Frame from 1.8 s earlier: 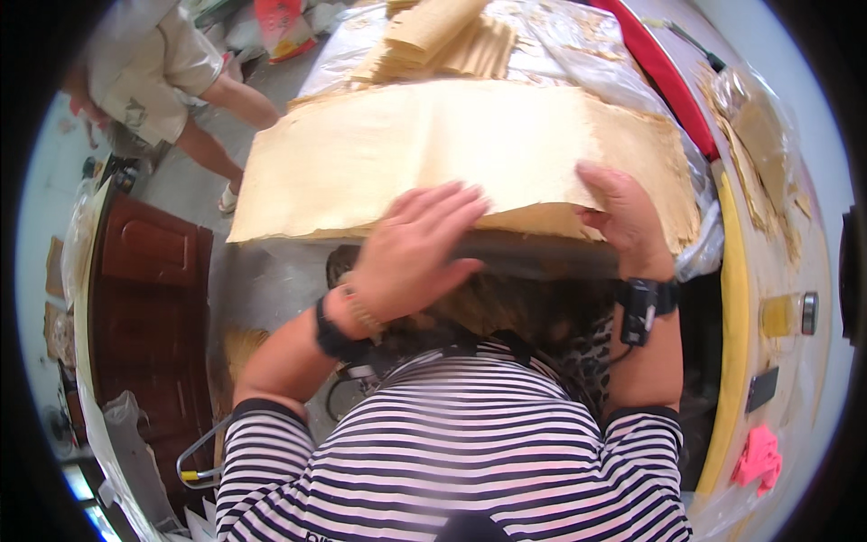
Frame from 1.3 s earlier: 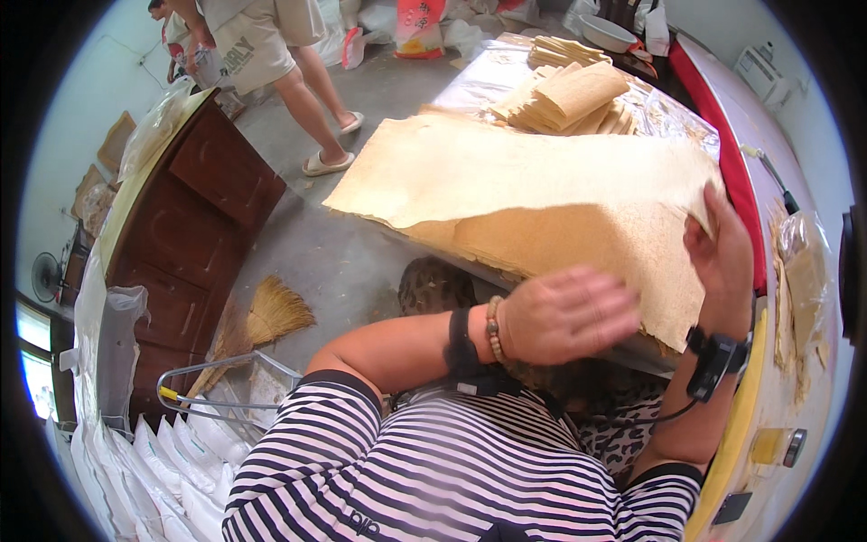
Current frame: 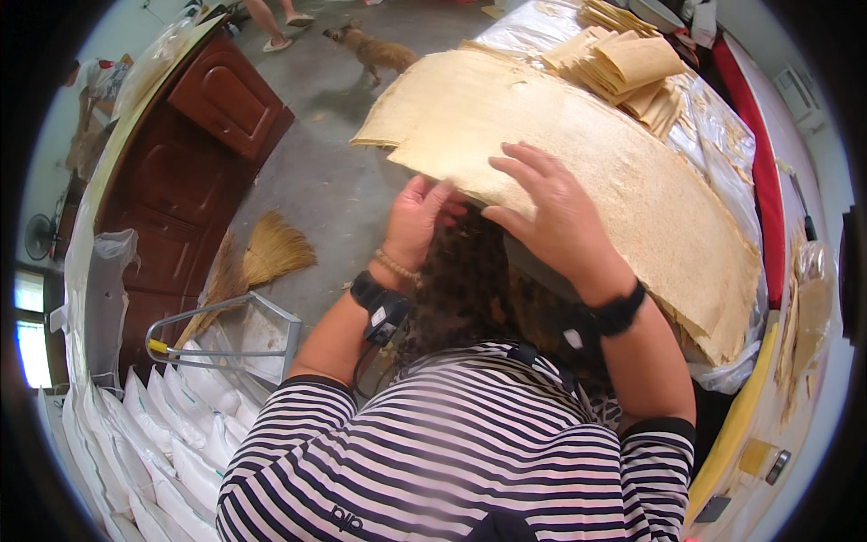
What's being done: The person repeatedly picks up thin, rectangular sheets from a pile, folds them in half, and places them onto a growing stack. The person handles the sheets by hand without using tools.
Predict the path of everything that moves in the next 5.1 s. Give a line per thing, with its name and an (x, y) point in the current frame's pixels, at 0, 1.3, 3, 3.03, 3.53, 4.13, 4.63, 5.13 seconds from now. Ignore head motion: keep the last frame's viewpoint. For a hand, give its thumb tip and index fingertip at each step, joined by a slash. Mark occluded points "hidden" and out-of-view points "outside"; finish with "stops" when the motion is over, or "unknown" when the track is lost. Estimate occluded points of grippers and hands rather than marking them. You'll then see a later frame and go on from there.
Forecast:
long tan sheet: (576, 183) (579, 175) (620, 124) (640, 125) (671, 230) (667, 250) (664, 246) (668, 234)
left hand: (446, 181)/(450, 183) (451, 173)/(463, 178) (510, 146)/(535, 124) (509, 146)/(534, 124) (606, 181)/(616, 154) (619, 220)/(635, 196) (618, 216)/(613, 166) (620, 173)/(636, 133)
right hand: (495, 203)/(500, 159) (479, 180)/(482, 174) (679, 106)/(666, 98) (702, 121)/(689, 110) (718, 278)/(718, 263) (693, 317)/(682, 327) (687, 322)/(682, 329) (687, 351)/(679, 351)

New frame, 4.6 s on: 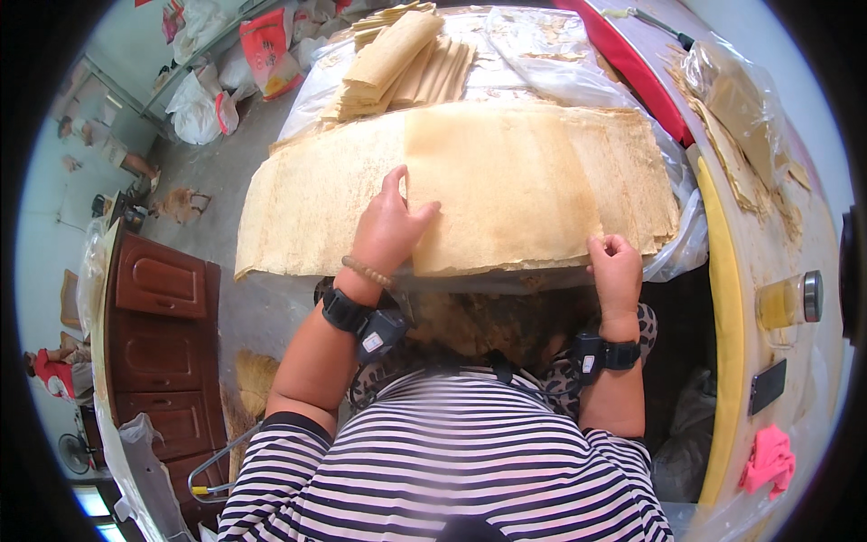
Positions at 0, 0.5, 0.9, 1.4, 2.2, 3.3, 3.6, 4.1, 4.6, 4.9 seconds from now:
long tan sheet: (501, 190) (495, 177) (507, 179) (483, 181) (352, 63) (392, 43) (343, 89) (333, 100) (321, 97) (361, 122)
short torn tan sheet: hidden hidden (348, 192) (348, 192) (348, 192) (472, 211) (594, 202) (591, 192) (582, 163) (604, 158)
left hand: (430, 203)/(401, 165) (410, 166)/(403, 121) (484, 245)/(471, 193) (520, 251)/(531, 232) (298, 15)/(318, 2) (313, 89)/(333, 74) (246, 120)/(265, 101) (235, 158)/(255, 133) (240, 167)/(256, 147) (293, 179)/(298, 149)
right hand: (590, 235)/(595, 245) (610, 261)/(608, 265) (625, 248)/(615, 238) (612, 279)/(586, 262) (558, 232)/(567, 201) (514, 122)/(508, 108) (431, 254)/(419, 213) (453, 238)/(446, 213) (613, 191)/(602, 173) (653, 219)/(644, 186)

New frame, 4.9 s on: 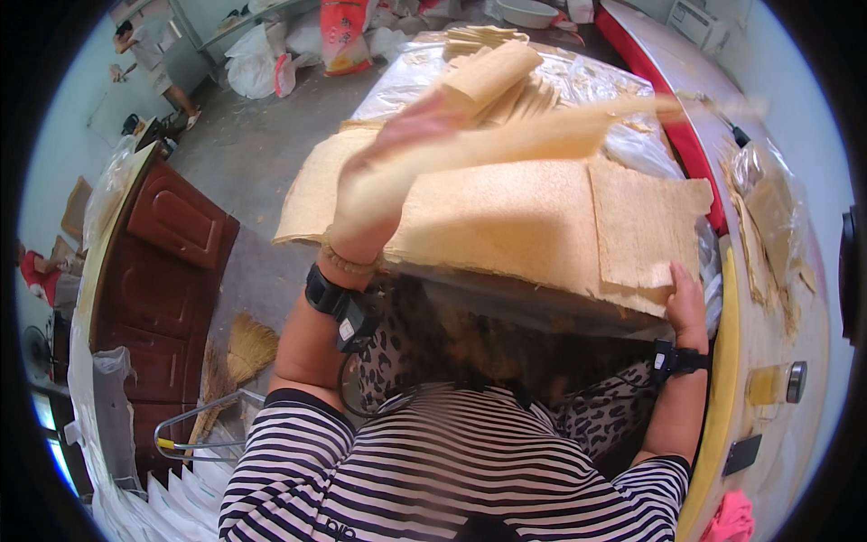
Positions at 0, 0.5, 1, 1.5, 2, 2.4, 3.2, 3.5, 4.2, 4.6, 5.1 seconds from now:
long tan sheet: (508, 142) (473, 232) (460, 224) (467, 201) (461, 203) (470, 205) (464, 212) (474, 214) (490, 44) (497, 69) (487, 75)
left hand: (420, 167)/(439, 142) (392, 254)/(426, 239) (403, 270)/(418, 258) (414, 213)/(408, 209) (443, 230)/(427, 175) (398, 237)/(419, 217) (419, 192)/(394, 202) (465, 230)/(453, 180) (436, 79)/(455, 55) (507, 111)/(496, 86) (606, 254)/(618, 253)
right hand: (676, 290)/(675, 260) (567, 294)/(544, 264) (547, 282)/(533, 264) (529, 210)/(552, 193) (477, 250)/(476, 214) (542, 230)/(536, 217) (491, 222)/(508, 184) (470, 237)/(483, 199) (545, 246)/(554, 215) (540, 242)/(550, 218) (625, 305)/(616, 307)

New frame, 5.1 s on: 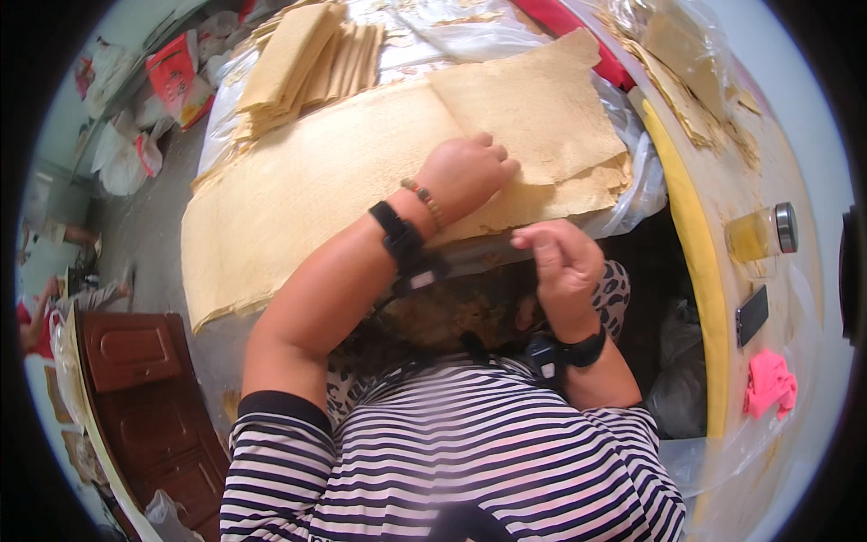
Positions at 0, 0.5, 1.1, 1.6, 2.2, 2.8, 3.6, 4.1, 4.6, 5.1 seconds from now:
short torn tan sheet: (528, 111) (435, 176) (391, 236) (582, 52) (697, 70) (685, 74) stops
long tan sheet: (386, 169) (386, 169) (386, 169) (386, 169) (386, 169) (386, 169) (386, 169) (406, 155) (402, 151) (467, 150)
left hand: (493, 173)/(508, 165) (275, 235)/(292, 220) (295, 316)/(303, 316) (302, 299)/(311, 284) (345, 295)/(356, 285) (328, 279)/(339, 270) (354, 263)/(360, 253) (583, 186)/(567, 169) (564, 134)/(550, 133) (540, 99)/(531, 101)
right hand: (532, 230)/(521, 236) (576, 230)/(500, 212) (495, 254)/(479, 241) (646, 113)/(643, 97) (723, 123)/(709, 131) (624, 191)/(613, 193) (618, 183)/(610, 179) (592, 173)/(601, 166) (585, 167)/(575, 173) (614, 169)/(615, 180)

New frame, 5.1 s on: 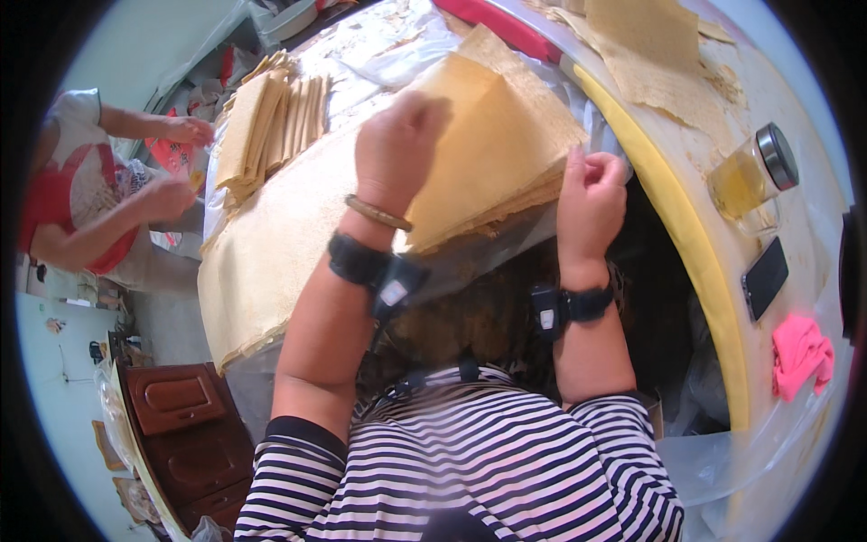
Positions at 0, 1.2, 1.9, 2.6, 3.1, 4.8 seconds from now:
long tan sheet: (433, 169) (333, 214) (356, 199) (366, 200) (354, 198) (192, 279)
left hand: (440, 109)/(436, 114) (256, 310)/(269, 314) (260, 306)/(281, 325) (255, 311)/(269, 330) (329, 266)/(287, 240) (166, 332)/(158, 329)
right hand: (554, 152)/(562, 164) (316, 204)/(349, 192) (316, 205)/(343, 197) (347, 193)/(363, 169) (294, 177)/(302, 174) (297, 233)/(301, 212)

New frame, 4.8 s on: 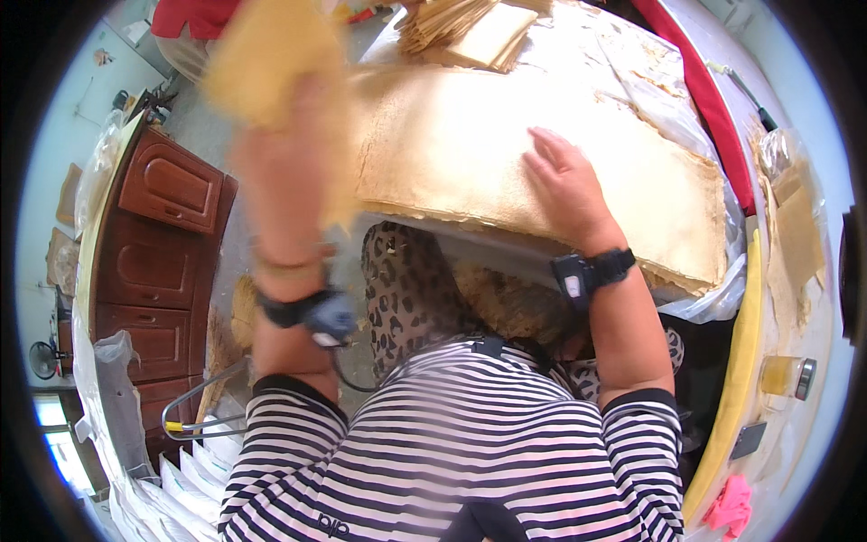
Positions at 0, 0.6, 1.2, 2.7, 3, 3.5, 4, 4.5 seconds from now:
long tan sheet: (291, 88) (554, 164) (545, 202) (590, 182) (595, 168) (580, 180) (582, 184) (575, 177)
left hand: (321, 107)/(301, 94) (493, 209)/(472, 195) (527, 349)/(539, 345) (562, 199)/(587, 154) (528, 199)/(553, 175) (512, 153)/(498, 145) (580, 227)/(583, 172) (560, 212)/(562, 161)
right hand: (535, 150)/(534, 133) (624, 158)/(647, 123) (581, 263)/(570, 246) (595, 233)/(599, 192) (645, 231)/(638, 206) (643, 184)/(643, 185) (619, 179)/(639, 158) (593, 205)/(605, 169)

